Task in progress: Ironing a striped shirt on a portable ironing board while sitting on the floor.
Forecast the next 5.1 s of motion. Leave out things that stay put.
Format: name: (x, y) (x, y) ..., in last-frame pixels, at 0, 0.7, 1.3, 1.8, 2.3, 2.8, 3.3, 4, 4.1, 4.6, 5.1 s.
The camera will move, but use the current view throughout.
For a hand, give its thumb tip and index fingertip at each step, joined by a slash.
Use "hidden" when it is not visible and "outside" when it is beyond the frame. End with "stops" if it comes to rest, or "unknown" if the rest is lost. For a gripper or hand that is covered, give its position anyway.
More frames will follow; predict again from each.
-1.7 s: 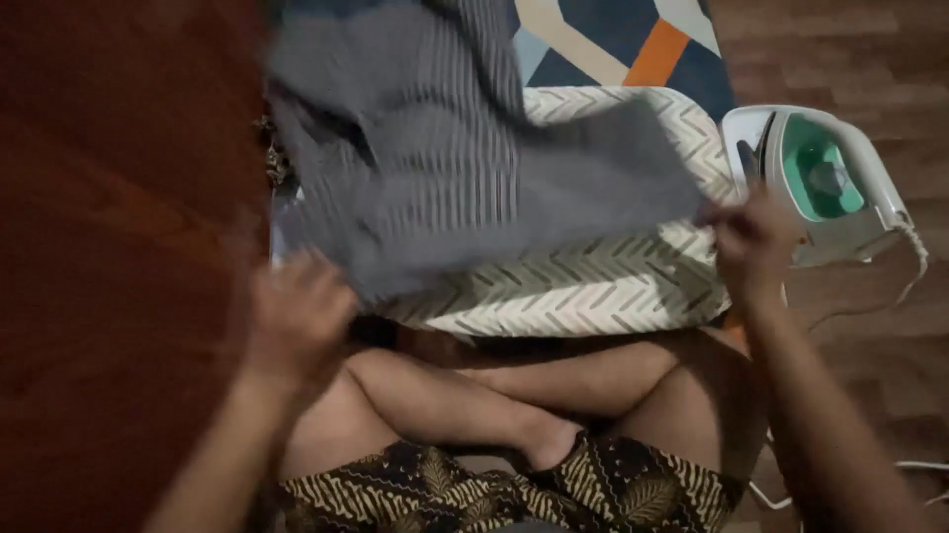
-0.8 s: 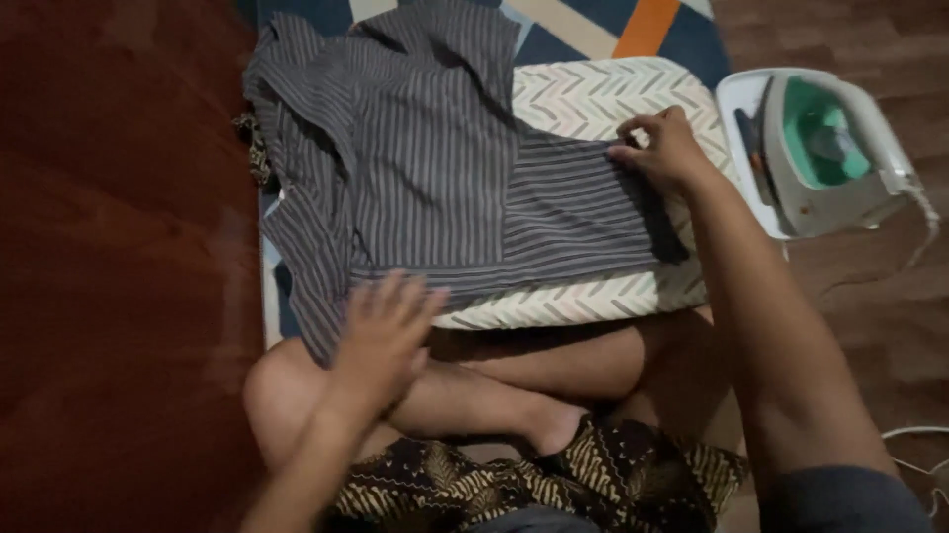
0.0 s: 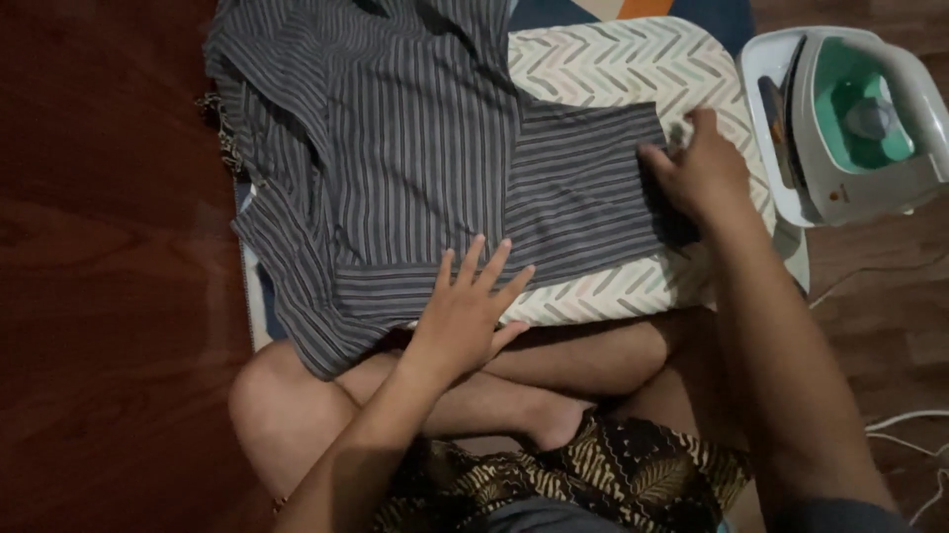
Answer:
gray striped shirt: (423, 170) (418, 170) (418, 179) (418, 176) (408, 179) (411, 175) (419, 180) (419, 186) (423, 190) (423, 181) (425, 178)
white and green iron: (867, 126) (867, 126) (859, 119) (815, 117) (595, 235) (637, 176) (653, 202) (631, 197) (610, 208) (610, 167) (620, 234)
left hand: (527, 324)/(533, 269) (405, 329)/(405, 318) (288, 330)/(251, 316) (328, 317)/(278, 290) (356, 332)/(268, 294) (360, 334)/(258, 296) (353, 342)/(259, 296) (427, 334)/(419, 291) (429, 330)/(437, 297) (413, 329)/(428, 297) (391, 331)/(384, 319)
right hand: (647, 141)/(687, 110) (683, 228)/(695, 219) (867, 70)/(933, 65) (814, 90)/(873, 89) (590, 225)/(626, 195) (623, 154)/(667, 136) (644, 200)/(689, 185) (629, 186)/(675, 148) (607, 199)/(660, 176) (586, 147)/(637, 127) (595, 246)/(638, 213)

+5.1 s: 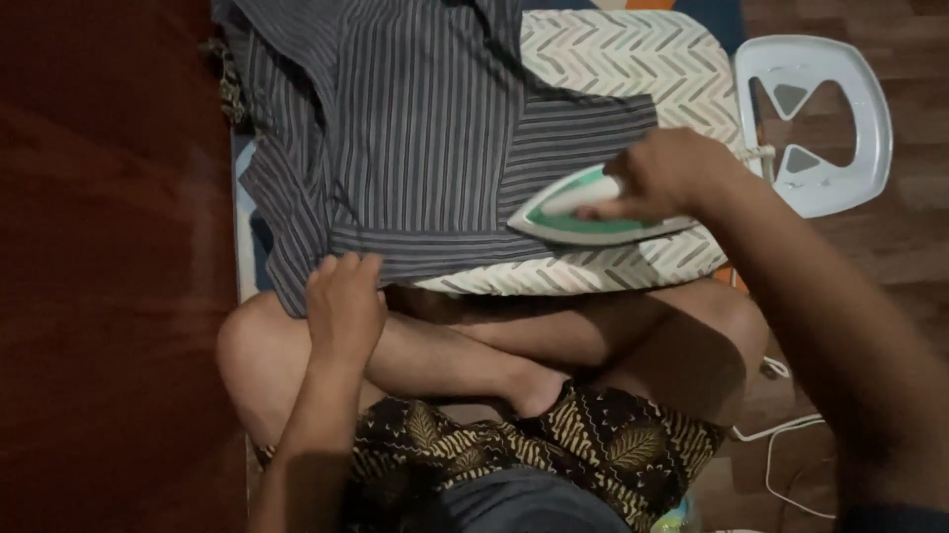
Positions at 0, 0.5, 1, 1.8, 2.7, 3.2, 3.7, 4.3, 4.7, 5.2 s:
white and green iron: (605, 204) (599, 144) (530, 190) (617, 169) (462, 243) (563, 178) (642, 148) (660, 176) (649, 176) (585, 193)
left hand: (377, 293)/(371, 280) (312, 218)/(273, 230) (320, 244)/(241, 216) (351, 287)/(231, 247) (336, 283)/(255, 224) (336, 283)/(255, 227) (332, 282)/(254, 232) (335, 283)/(255, 232) (341, 282)/(258, 225) (343, 279)/(267, 226)
right hand: (581, 214)/(622, 191) (574, 130)/(630, 126) (500, 191)/(564, 177) (586, 147)/(647, 157) (434, 259)/(478, 227) (523, 180)/(572, 175) (611, 105)/(673, 107) (640, 145)/(696, 155) (632, 178)/(674, 140) (581, 193)/(597, 180)

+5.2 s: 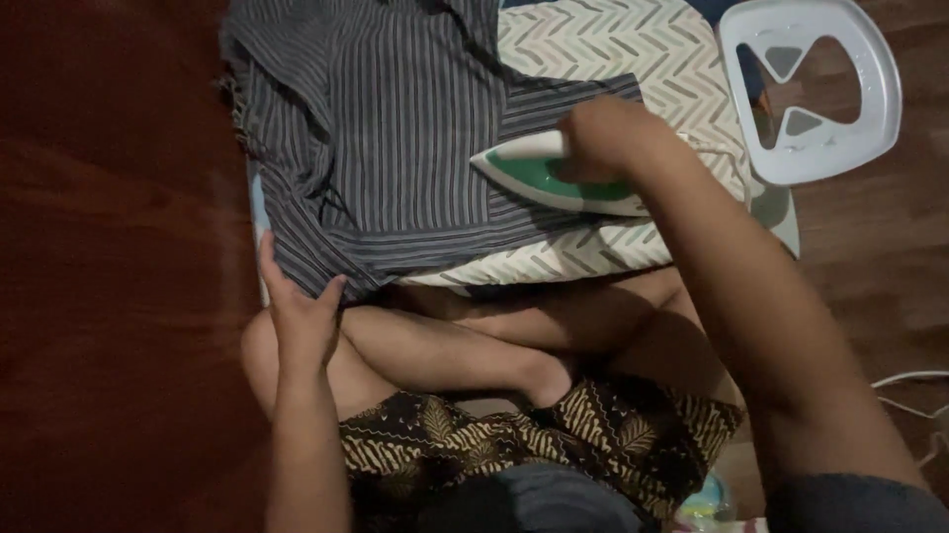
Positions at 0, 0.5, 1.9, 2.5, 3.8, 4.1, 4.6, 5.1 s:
gray striped shirt: (415, 136) (413, 139) (399, 150) (406, 148) (387, 160) (388, 160) (402, 158) (385, 166)
white and green iron: (566, 173) (618, 161) (614, 158) (491, 223) (516, 215) (468, 200) (615, 115) (619, 150)
right hand: (562, 173)/(579, 159) (614, 164)/(629, 142) (594, 165)/(652, 138) (477, 239)/(510, 211) (504, 227)/(544, 195) (447, 209)/(496, 175) (584, 95)/(646, 81) (597, 135)/(660, 127)

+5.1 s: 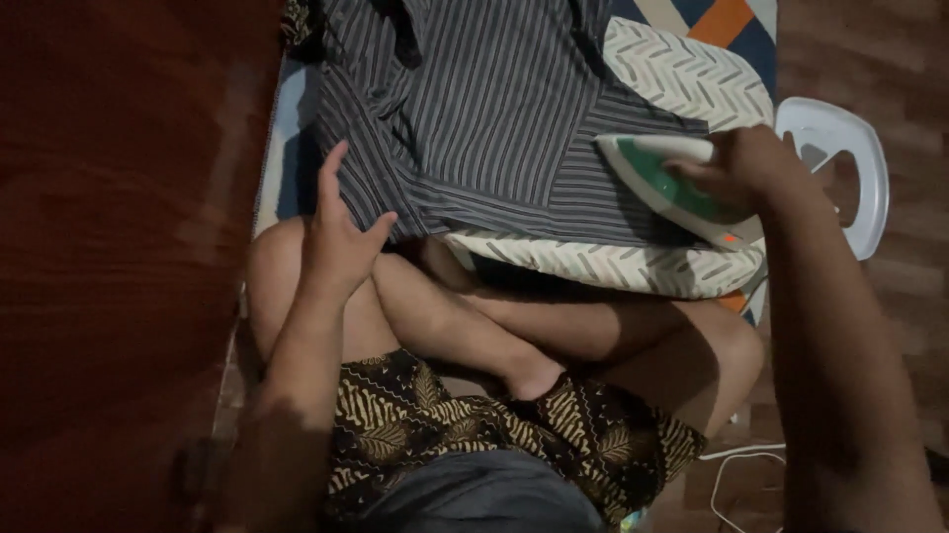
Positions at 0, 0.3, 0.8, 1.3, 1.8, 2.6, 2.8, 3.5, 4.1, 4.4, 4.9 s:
gray striped shirt: (486, 116) (478, 116) (484, 111) (491, 119) (491, 116) (507, 113) (523, 109) (507, 120) (496, 114) stops
white and green iron: (679, 185) (594, 205) (529, 209) (647, 219) (568, 218) (700, 169) (697, 166) (684, 170) (634, 189) (583, 198) (696, 168)
left hand: (392, 214)/(343, 142) (397, 215)/(343, 139) (396, 218)/(346, 138) (413, 254)/(353, 155) (384, 250)/(375, 232) (423, 252)/(406, 208) (481, 237)/(442, 193) (573, 195)/(564, 147) (494, 210)/(461, 149) (469, 265)/(437, 155) (451, 254)/(437, 151)
right hand: (668, 164)/(721, 178) (586, 205)/(632, 194) (519, 223)/(553, 198) (643, 225)/(692, 217) (558, 231)/(589, 211) (689, 132)/(736, 144) (692, 126)/(736, 137) (676, 132)/(720, 143) (615, 171)/(660, 188) (568, 201)/(599, 187) (681, 144)/(730, 161)

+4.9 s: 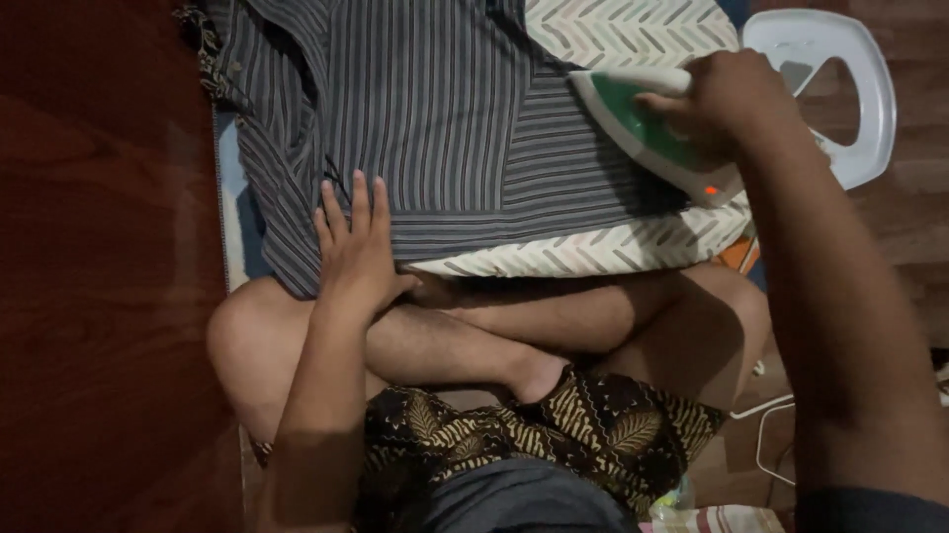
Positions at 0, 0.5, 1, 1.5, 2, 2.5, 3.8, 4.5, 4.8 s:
white and green iron: (657, 129) (640, 174) (560, 204) (620, 119) (584, 182) (479, 210) (612, 189) (465, 230) (520, 190)
left hand: (420, 279)/(376, 180) (404, 277)/(377, 186) (404, 278)/(379, 182) (406, 262)/(379, 183) (367, 221)/(318, 165) (322, 219)/(231, 183) (274, 219)/(243, 189) (321, 227)/(259, 191) (324, 227)/(260, 190)
right hand: (633, 107)/(693, 111) (620, 170)/(671, 149) (550, 214)/(582, 180) (598, 96)/(658, 91) (565, 185)/(618, 160) (462, 226)/(497, 191) (588, 194)/(630, 165) (444, 244)/(471, 209) (492, 193)/(527, 173)

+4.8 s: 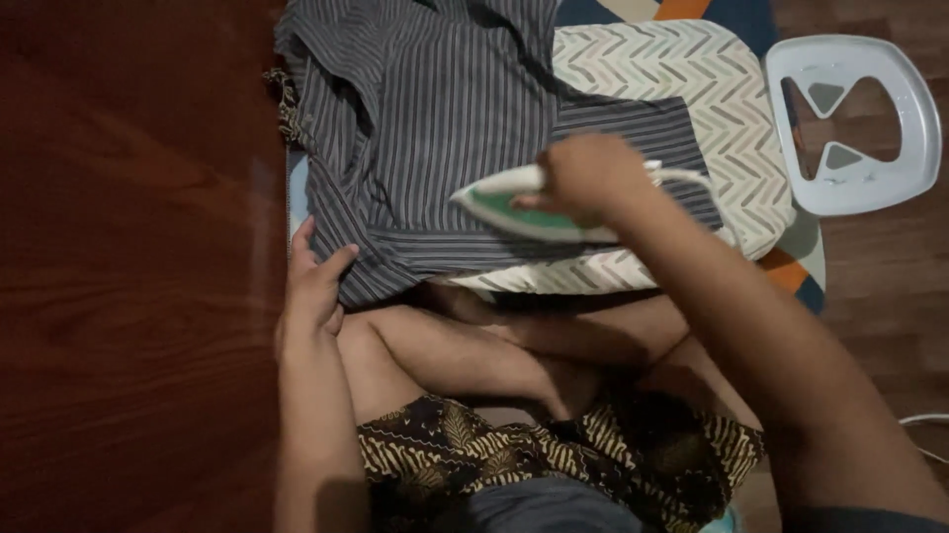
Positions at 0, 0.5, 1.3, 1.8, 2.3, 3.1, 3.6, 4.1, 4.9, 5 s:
white and green iron: (541, 204) (637, 146) (570, 198) (659, 175) (606, 203) (541, 200) (631, 159) (578, 210) (605, 198) (638, 187)
right hand: (515, 207)/(549, 190) (609, 119)/(667, 114) (560, 195)/(574, 173) (648, 179)/(676, 152) (599, 208)/(618, 181) (539, 203)/(548, 187) (629, 157)/(649, 133) (576, 217)/(596, 187) (608, 203)/(615, 190) (636, 184)/(651, 179)

